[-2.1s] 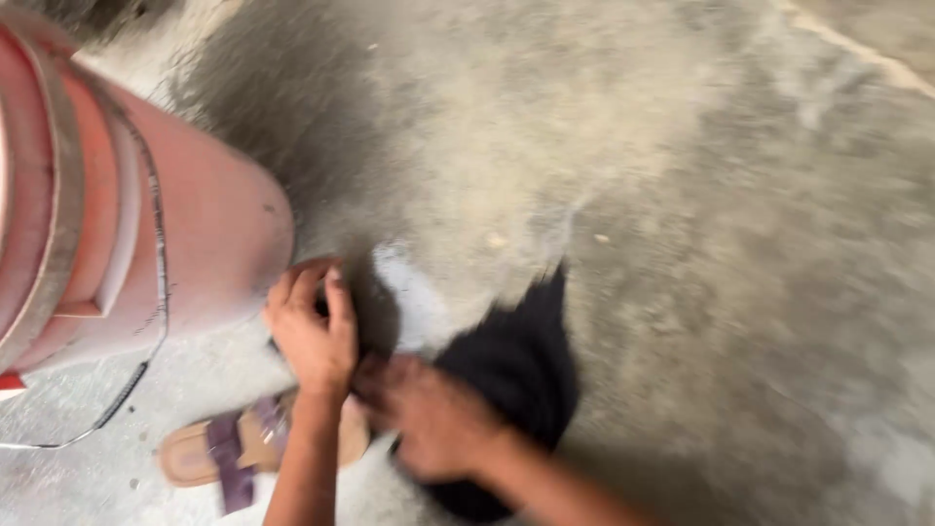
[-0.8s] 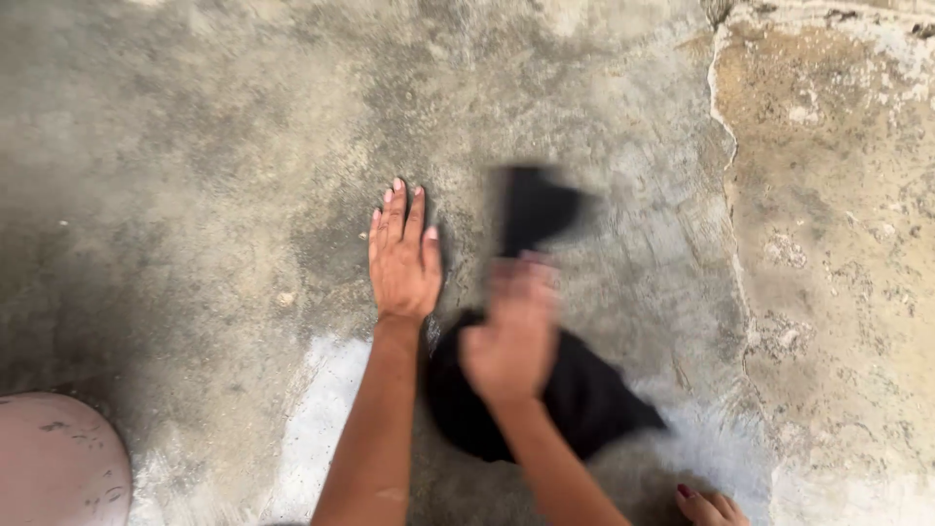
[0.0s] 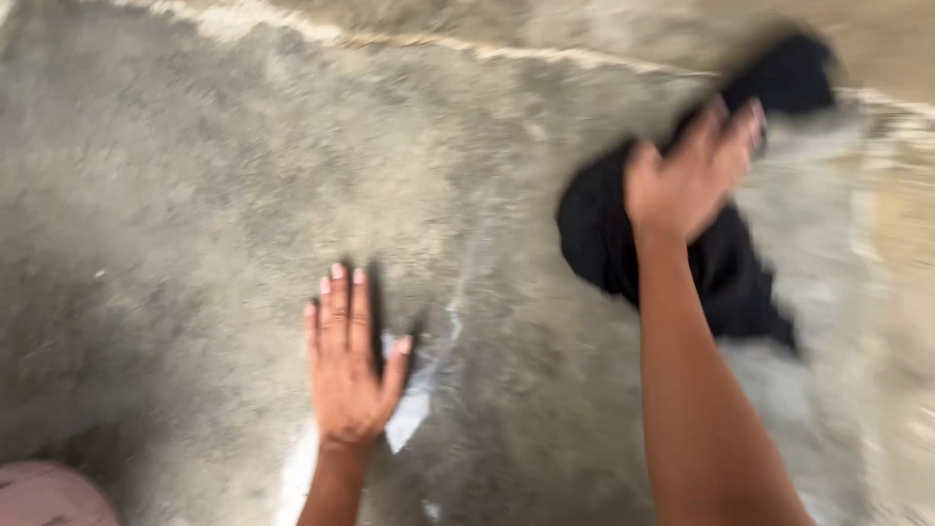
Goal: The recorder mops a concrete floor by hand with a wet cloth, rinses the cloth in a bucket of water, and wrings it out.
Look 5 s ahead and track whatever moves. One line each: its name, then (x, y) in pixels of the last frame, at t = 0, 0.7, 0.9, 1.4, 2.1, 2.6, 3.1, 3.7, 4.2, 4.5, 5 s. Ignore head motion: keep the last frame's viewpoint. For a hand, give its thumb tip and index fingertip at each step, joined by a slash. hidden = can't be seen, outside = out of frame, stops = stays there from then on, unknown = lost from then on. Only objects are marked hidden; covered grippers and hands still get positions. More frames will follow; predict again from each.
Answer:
black cloth: (687, 226) (450, 419) (629, 470) outside outside outside stops
pink plastic bucket: (51, 500) (51, 500) (51, 500) (51, 500) (51, 500) (51, 500) outside outside (144, 495) (57, 498) outside
left hand: (404, 336)/(354, 276) (436, 518)/(359, 457) outside outside outside outside outside outside outside outside unknown
right hand: (643, 151)/(714, 105) (406, 524)/(336, 442) outside/(553, 499) unknown

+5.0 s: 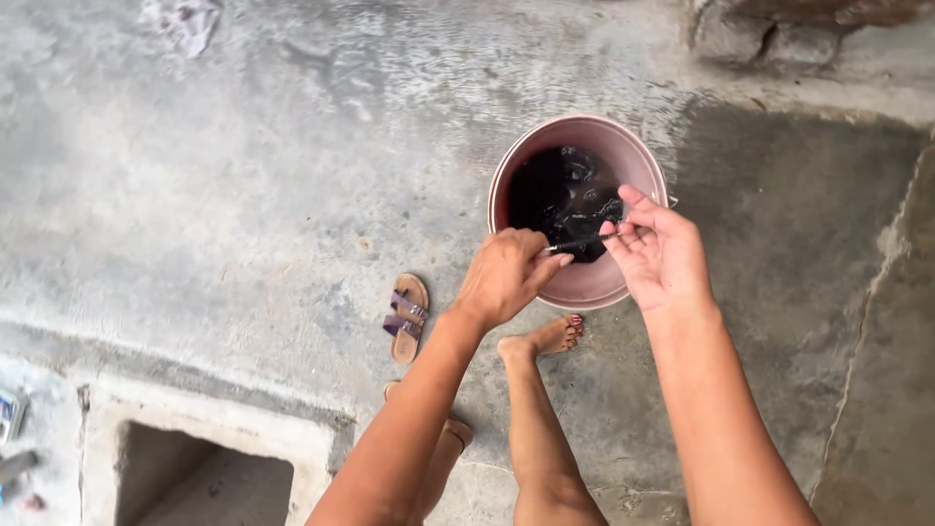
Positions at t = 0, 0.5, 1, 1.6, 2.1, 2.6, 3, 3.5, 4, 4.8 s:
pink plastic bucket: (577, 209) outside outside outside hidden hidden hidden hidden outside outside
left hand: (564, 262)/(539, 264) (108, 525)/(116, 501) outside outside unknown
right hand: (636, 212)/(625, 191) (276, 404)/(273, 351) outside outside unknown

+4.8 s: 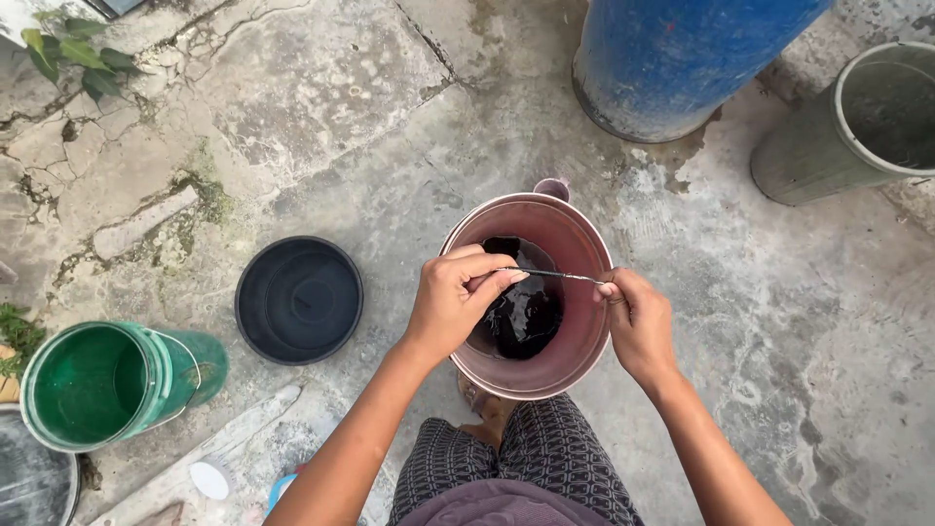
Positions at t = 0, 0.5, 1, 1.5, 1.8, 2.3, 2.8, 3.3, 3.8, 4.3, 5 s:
black cloth: (519, 307) (519, 307) (519, 307) (492, 181) (495, 201) (485, 192) (482, 179) (591, 167) (577, 137) stops
pink plastic bucket: (526, 297) (492, 61) (487, 83) (494, 108) (494, 108) (494, 108) (494, 108) (494, 108) (494, 108) (496, 125) (436, 140)
left hand: (515, 275)/(513, 264) (481, 93)/(480, 94) (481, 117)/(471, 125) (482, 150)/(494, 128) (477, 162)/(485, 151) (479, 156)/(481, 148) (482, 143)/(476, 130) (563, 102)/(560, 86) (462, 114)/(449, 90) (457, 138)/(449, 140) (381, 142)/(391, 174)
right hand: (605, 280)/(603, 291) (537, 111)/(539, 117) (524, 143)/(518, 144) (490, 164)/(498, 143) (486, 195)/(493, 186) (500, 164)/(503, 144) (491, 147)/(502, 137) (570, 120)/(585, 119) (483, 153)/(489, 137) (488, 173)/(487, 169) (465, 105)/(467, 110)

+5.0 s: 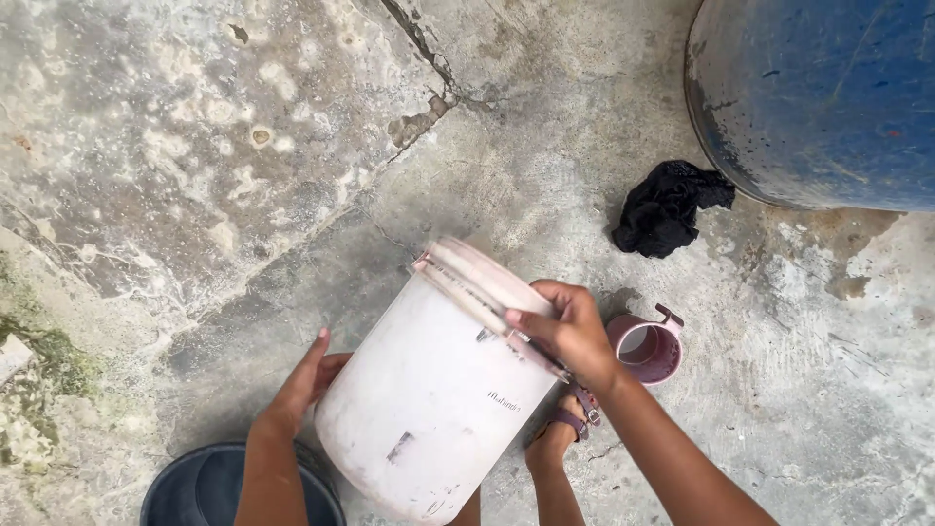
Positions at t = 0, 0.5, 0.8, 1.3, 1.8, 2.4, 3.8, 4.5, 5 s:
pink plastic bucket: (443, 380) (405, 261) (366, 344) outside hidden hidden outside outside hidden
left hand: (323, 328)/(354, 355) (174, 133)/(225, 234) (182, 190)/(231, 273) outside unknown
right hand: (507, 320)/(508, 318) (583, 116)/(567, 111) (529, 228)/(532, 217) outside unknown

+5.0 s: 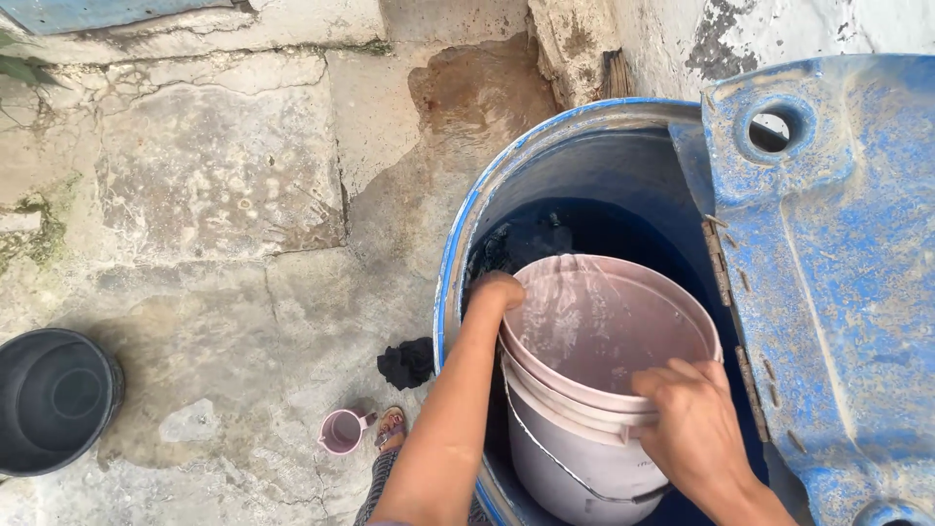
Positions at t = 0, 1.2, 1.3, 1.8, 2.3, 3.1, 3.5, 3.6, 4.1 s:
black cloth: (408, 362) (408, 362) (408, 362) (408, 362) (408, 362) (436, 362) (429, 364) (410, 377) (300, 347)
pink plastic bucket: (606, 380) (215, 318) (165, 335) (251, 353) (307, 351) (294, 352) stops
left hand: (514, 294)/(511, 292) outside outside/(5, 273) (188, 379)/(191, 380) (258, 374)/(256, 369) (343, 362)/(336, 347) (336, 359)/(335, 353) (332, 349)/(341, 355) (302, 358)/(288, 346)
right hand: (636, 428)/(632, 391) (346, 437)/(328, 441) (292, 443)/(265, 447) (291, 382)/(283, 379) (343, 389)/(337, 385) (408, 376)/(406, 357) (429, 351)/(437, 344) (415, 355)/(420, 348) (319, 359)/(309, 341)

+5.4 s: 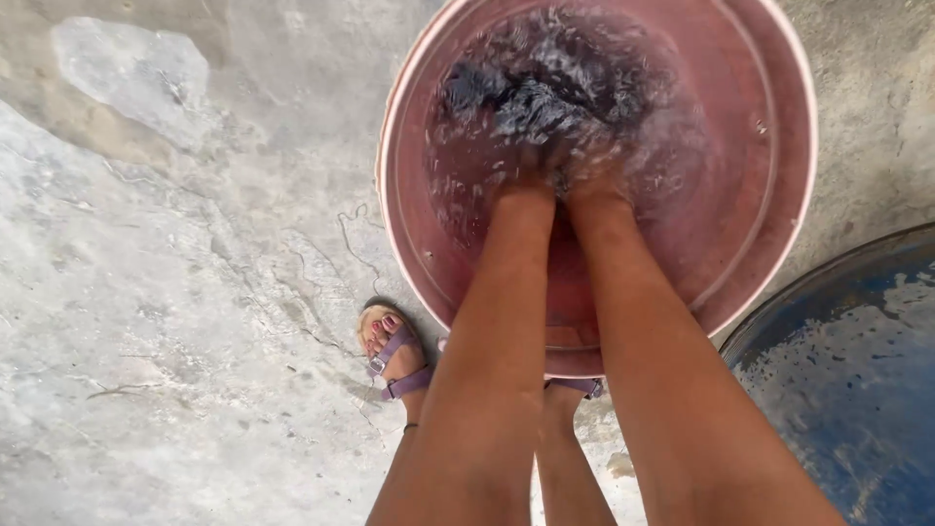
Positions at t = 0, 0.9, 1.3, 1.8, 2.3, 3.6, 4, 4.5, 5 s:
black cloth: (544, 102) (612, 231) (659, 320) (559, 127) (566, 178) (549, 154) (543, 134) (618, 303) (595, 177)
left hand: (553, 175)/(557, 153) (653, 359)/(650, 346) (407, 353)/(461, 347) (536, 179)/(536, 135) (519, 199)/(495, 146) (535, 211)/(565, 130) (520, 160)/(524, 138) outside (535, 267)/(561, 123)
right hand: (586, 163)/(601, 154) (742, 377)/(744, 313) outside/(898, 383) (590, 166)/(585, 136) (592, 211)/(638, 183) (577, 201)/(580, 132) (568, 190)/(571, 178) (633, 247)/(640, 223) (619, 210)/(617, 188)

